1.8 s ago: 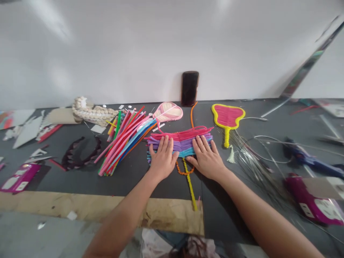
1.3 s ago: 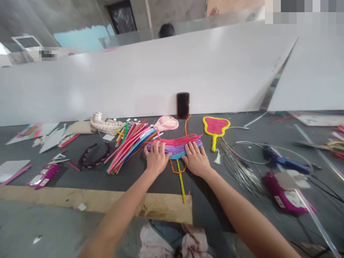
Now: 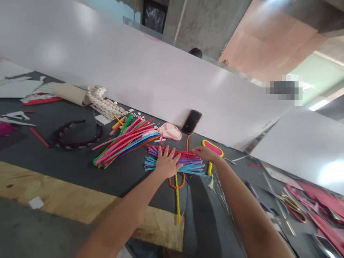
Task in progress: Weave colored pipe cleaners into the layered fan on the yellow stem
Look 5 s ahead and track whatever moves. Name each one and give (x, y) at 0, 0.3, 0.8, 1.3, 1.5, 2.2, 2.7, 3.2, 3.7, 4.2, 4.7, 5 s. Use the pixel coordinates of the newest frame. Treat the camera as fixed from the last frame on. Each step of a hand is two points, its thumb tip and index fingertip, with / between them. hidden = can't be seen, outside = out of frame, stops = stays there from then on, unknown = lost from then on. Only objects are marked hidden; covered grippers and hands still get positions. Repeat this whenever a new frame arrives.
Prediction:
layered pipe cleaner fan with yellow stem: (176, 161) (177, 161) (175, 158) (177, 161) (175, 161) (173, 160) (170, 159) (179, 160) (181, 159) (181, 159) (179, 159) (182, 166)
light blue pipe cleaner: hidden hidden hidden hidden hidden hidden hidden (133, 104) (193, 164) (188, 176) (188, 176) (189, 182)
left hand: (182, 163)/(180, 154) (182, 163)/(180, 153) (179, 164)/(179, 154) (177, 157)/(175, 150) (171, 153)/(168, 146) (170, 154)/(158, 145) (140, 142)/(138, 140) (135, 115)/(134, 116) (187, 167)/(185, 165) (183, 177)/(181, 176) (176, 181)/(176, 179) (180, 190)/(180, 189)
right hand: (191, 151)/(195, 157) (194, 153)/(201, 158) (177, 153)/(176, 145) (184, 158)/(183, 152) (184, 158)/(183, 152) (183, 159)/(183, 152) (183, 158)/(181, 152) (201, 154)/(195, 149) (204, 170)/(196, 165) (195, 179)/(188, 175) (194, 177)/(190, 177) (193, 182)/(191, 185)

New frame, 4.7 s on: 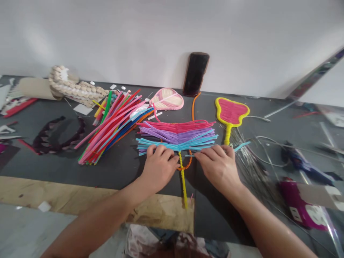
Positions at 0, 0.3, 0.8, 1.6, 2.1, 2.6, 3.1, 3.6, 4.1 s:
layered pipe cleaner fan with yellow stem: (178, 137) (183, 144) stops
light blue pipe cleaner: (192, 156) (194, 162) (194, 164) (192, 165) (186, 161) stops
left hand: (178, 163)/(178, 160) (183, 173)/(183, 171) (179, 163)/(178, 165) (172, 160)/(173, 164) (150, 149)/(151, 151) (176, 163)/(175, 166) (176, 163)/(177, 168) (142, 146)/(143, 144) (144, 158)/(145, 156)
right hand: (200, 155)/(195, 156) (199, 161)/(197, 165) (193, 164)/(193, 168) (187, 170)/(190, 173) (187, 169)/(189, 169) (191, 163)/(193, 165) (189, 159)/(188, 161) (231, 157)/(229, 156) (232, 175)/(229, 164)

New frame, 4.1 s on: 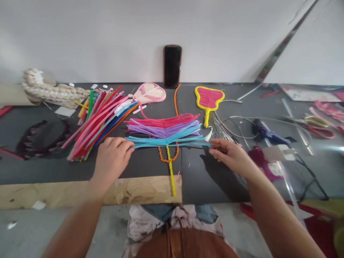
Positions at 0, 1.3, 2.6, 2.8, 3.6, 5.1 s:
left hand: (132, 148)/(133, 147) (149, 147)/(145, 141) (158, 145)/(158, 147) (159, 145)/(159, 146) stops
right hand: (209, 150)/(208, 143) (185, 146)/(184, 143) (177, 145)/(174, 146) (176, 145)/(174, 145) (173, 144)/(172, 144) (170, 141)/(171, 144)

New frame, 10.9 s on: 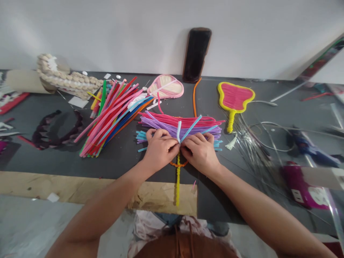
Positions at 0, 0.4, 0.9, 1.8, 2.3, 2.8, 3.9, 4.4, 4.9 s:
left hand: (178, 143)/(177, 150) (176, 143)/(174, 149) (176, 143)/(175, 148) (175, 143)/(174, 148) (175, 143)/(173, 148) (174, 142)/(174, 145) (175, 146)/(177, 148) (174, 150)/(175, 150) (173, 151)/(179, 150)
right hand: (182, 145)/(183, 147) (184, 144)/(178, 135) (187, 141)/(186, 144) (186, 144)/(178, 141) (188, 146)/(183, 150) (187, 149)/(182, 151) (186, 149)/(182, 151) (187, 150)/(182, 151) (196, 145)/(188, 148)

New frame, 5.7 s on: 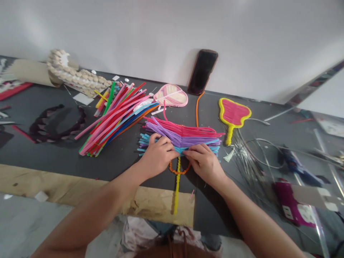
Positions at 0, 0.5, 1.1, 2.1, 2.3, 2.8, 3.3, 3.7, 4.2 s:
left hand: (173, 153)/(178, 156) (176, 153)/(180, 152) (179, 165)/(182, 152) (175, 148)/(179, 138) (175, 149)/(179, 138) (175, 149)/(178, 139) (185, 146)/(182, 128) (178, 138)/(170, 121) (174, 133)/(169, 120)
right hand: (189, 154)/(182, 153) (191, 154)/(182, 155) (189, 155)/(182, 147) (187, 162)/(183, 150) (187, 152)/(183, 140) (182, 142)/(185, 130) stops

